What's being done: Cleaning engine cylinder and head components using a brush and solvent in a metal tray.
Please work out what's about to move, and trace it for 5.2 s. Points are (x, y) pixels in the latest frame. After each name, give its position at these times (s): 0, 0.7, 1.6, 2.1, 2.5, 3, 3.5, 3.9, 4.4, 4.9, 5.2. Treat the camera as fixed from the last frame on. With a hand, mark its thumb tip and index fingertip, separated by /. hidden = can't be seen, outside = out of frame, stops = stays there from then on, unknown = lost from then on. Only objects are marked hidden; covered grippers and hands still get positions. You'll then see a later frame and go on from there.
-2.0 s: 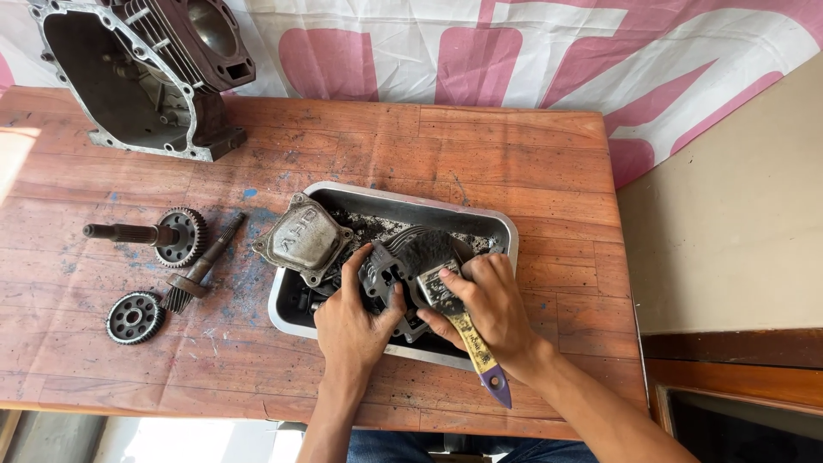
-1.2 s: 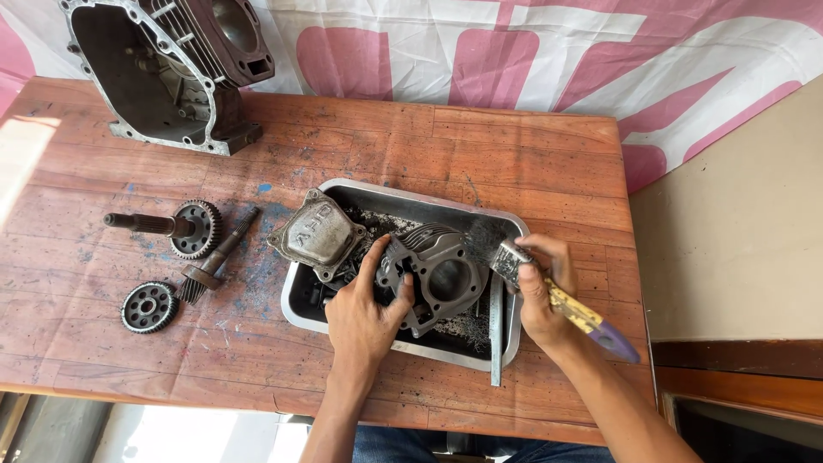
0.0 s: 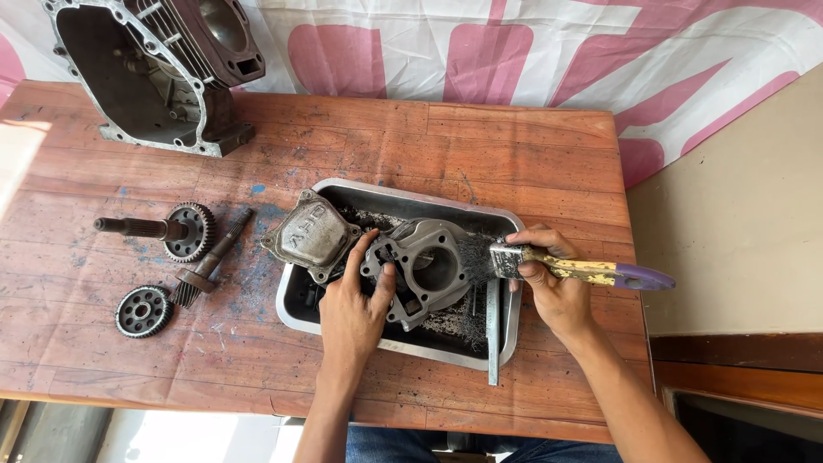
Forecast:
paintbrush with yellow and purple handle: (561, 268) (542, 293) (535, 301) (568, 308) (575, 297) (556, 303) (512, 343) (498, 362) (514, 330) (514, 327) (537, 315)
left hand: (395, 270)/(380, 231) (395, 271)/(379, 234) (406, 280)/(385, 235) (413, 286)/(390, 234) (402, 278)/(385, 236) stops
right hand: (520, 260)/(512, 245) (500, 284)/(513, 264) (483, 279)/(490, 268) (539, 271)/(536, 261) (541, 250)/(537, 252) (515, 267)/(507, 264) (465, 319)/(466, 311) (450, 348)/(452, 327) (468, 301)/(468, 295) (475, 294)/(478, 298) (503, 291)/(519, 274)

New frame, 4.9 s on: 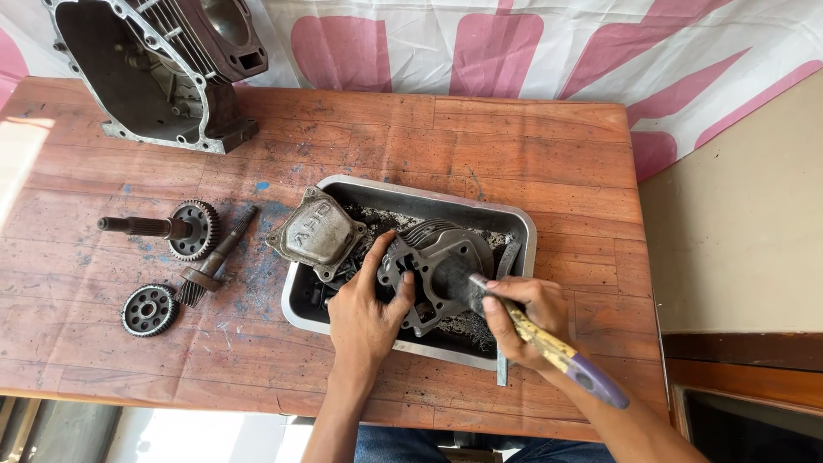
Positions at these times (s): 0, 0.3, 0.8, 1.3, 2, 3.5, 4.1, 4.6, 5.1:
paintbrush with yellow and purple handle: (525, 325) (549, 314) (514, 331) (564, 313) (567, 291) (502, 359) (500, 354) (565, 307) (559, 315)
finned engine cylinder block: (435, 273) (437, 273) (435, 271) (429, 263) (423, 256) (424, 261) (425, 264) (427, 272) (430, 271)
left hand: (411, 276)/(392, 232) (413, 277)/(393, 232) (408, 271)/(390, 232) (399, 262)/(384, 228) (390, 251)/(375, 232) (396, 264)/(377, 232) (395, 265)/(375, 233) (403, 274)/(380, 234) (406, 274)/(384, 233)
right hand: (485, 292)/(488, 295) (514, 289)/(530, 272) (475, 320)/(488, 304) (533, 283)/(536, 272) (526, 275)/(529, 240) (467, 340)/(452, 330) (462, 338)/(447, 327) (543, 277)/(528, 264) (526, 289)/(510, 282)

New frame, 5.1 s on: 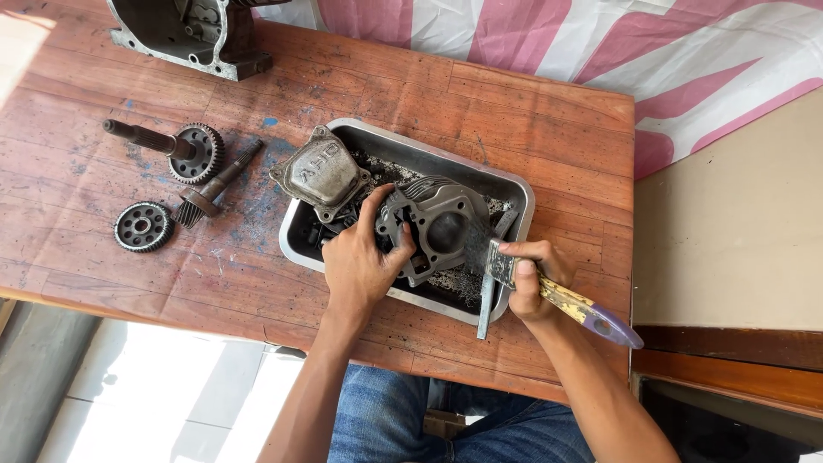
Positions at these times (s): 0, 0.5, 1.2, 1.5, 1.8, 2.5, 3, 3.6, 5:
paintbrush with yellow and purple handle: (548, 288) (546, 300) (568, 300) (572, 305) (565, 305) (524, 256) (485, 256) (475, 245) (551, 248)
finned engine cylinder block: (432, 229) (442, 230) (450, 224) (440, 236) (438, 239) (434, 239) (424, 237) (421, 225) (441, 222)
left hand: (409, 228)/(391, 186) (430, 217)/(417, 177) (443, 261)/(432, 187) (418, 278)/(435, 243) (406, 275)/(437, 269) (367, 250)/(436, 264) (369, 259)/(438, 265) (370, 255)/(433, 246) (433, 230)/(431, 220)
right hand: (520, 259)/(504, 253) (521, 275)/(502, 263) (552, 276)/(530, 257) (553, 285)/(535, 261) (547, 285)/(533, 261) (500, 242)/(506, 209) (464, 239)/(450, 230) (453, 234)/(444, 224) (537, 224)/(548, 208)

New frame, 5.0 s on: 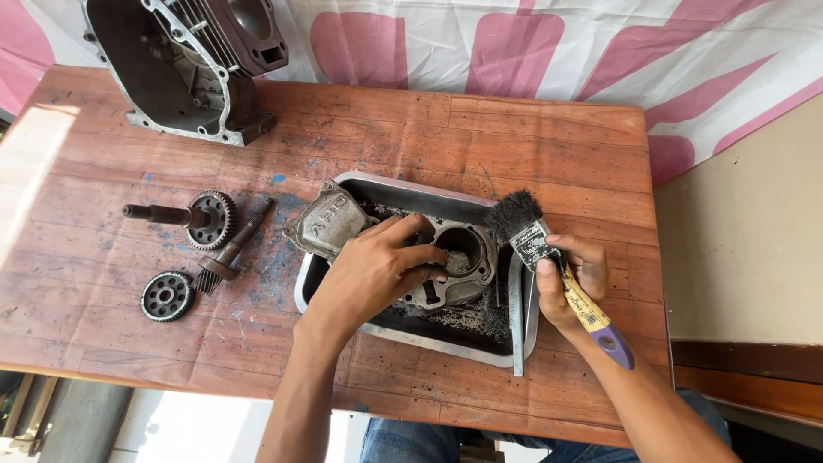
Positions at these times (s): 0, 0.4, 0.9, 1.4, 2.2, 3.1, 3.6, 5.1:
paintbrush with yellow and purple handle: (562, 278) (557, 274) (556, 253) (554, 254) (564, 253) (556, 260) (556, 262) (576, 268)
left hand: (438, 273)/(435, 263) (453, 285)/(446, 270) (471, 283)/(438, 264) (452, 241)/(453, 224) (461, 216)/(468, 225) (456, 217)/(460, 226) (460, 222)/(460, 232) (481, 289)/(462, 272)
right hand: (545, 255)/(554, 237) (530, 253)/(552, 228) (538, 240)/(537, 218) (539, 241)/(535, 223) (546, 234)/(547, 218) (535, 244)/(538, 226) (535, 245)/(538, 225) (556, 257)/(552, 244)

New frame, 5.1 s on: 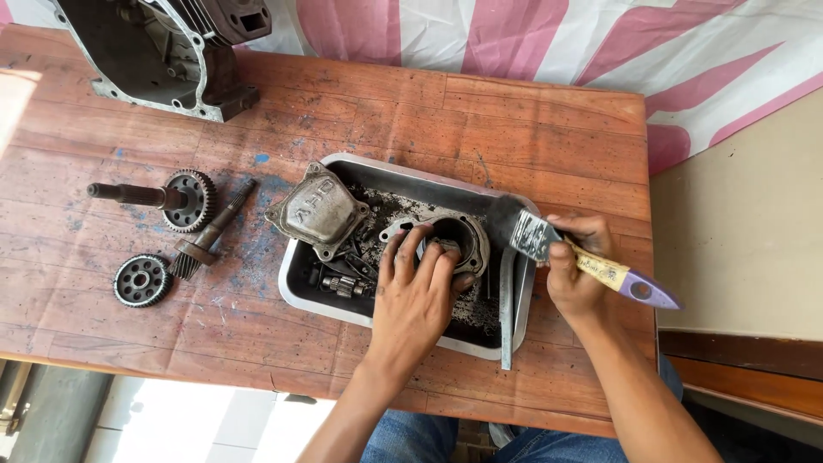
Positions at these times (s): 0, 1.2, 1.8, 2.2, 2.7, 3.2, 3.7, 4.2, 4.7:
paintbrush with yellow and purple handle: (575, 255) (558, 254) (588, 280) (576, 308) (578, 287) (587, 250) (586, 220) (585, 219) (581, 231)
left hand: (475, 276)/(455, 257) (384, 257)/(378, 252) (410, 248)/(406, 238) (406, 246)/(411, 231) (423, 247)/(435, 232) (436, 251)/(439, 217) (478, 195)/(464, 190) (459, 188)/(451, 182) (443, 174)/(454, 183)
right hand: (554, 243)/(550, 228) (519, 264)/(529, 236) (575, 272)/(568, 266) (561, 292)/(555, 295) (556, 267)/(546, 271) (588, 233)/(575, 237) (562, 201)/(557, 192) (566, 203)/(561, 197) (546, 217)/(549, 219)

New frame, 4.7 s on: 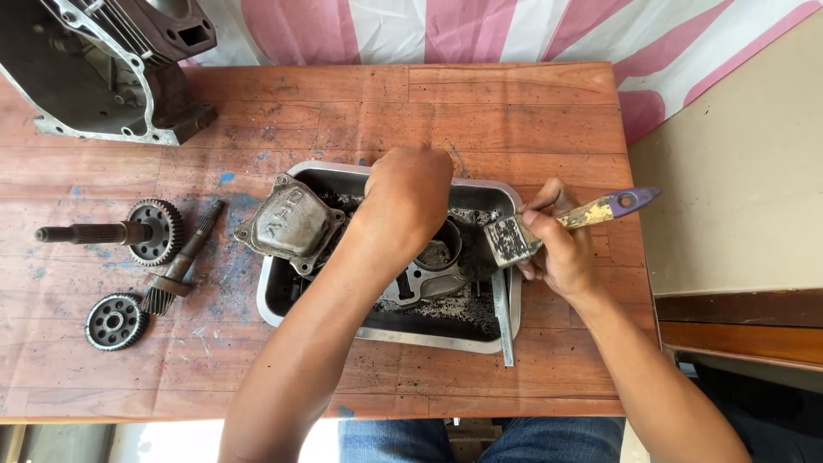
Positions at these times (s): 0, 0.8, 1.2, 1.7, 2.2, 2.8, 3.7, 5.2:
paintbrush with yellow and purple handle: (559, 224) (561, 265) (553, 254) (534, 242) (587, 225) (580, 251) (584, 260) (560, 308)
finned engine cylinder block: (423, 262) (430, 261) (441, 258) (438, 261) (436, 259) (437, 262) (436, 263) (427, 268)
left hand: (415, 181)/(428, 188) (431, 222)/(427, 193) (421, 184)/(431, 191) (442, 246)/(437, 202) (442, 242)/(439, 201) (442, 246)/(440, 203) (443, 220)/(449, 203) (431, 238)/(432, 210)
right hand: (523, 213)/(527, 215) (516, 248)/(520, 248) (503, 254)/(522, 245) (490, 258)/(497, 247) (539, 250)/(524, 238) (530, 241)/(531, 263) (534, 249)/(530, 266) (519, 288)/(513, 272)

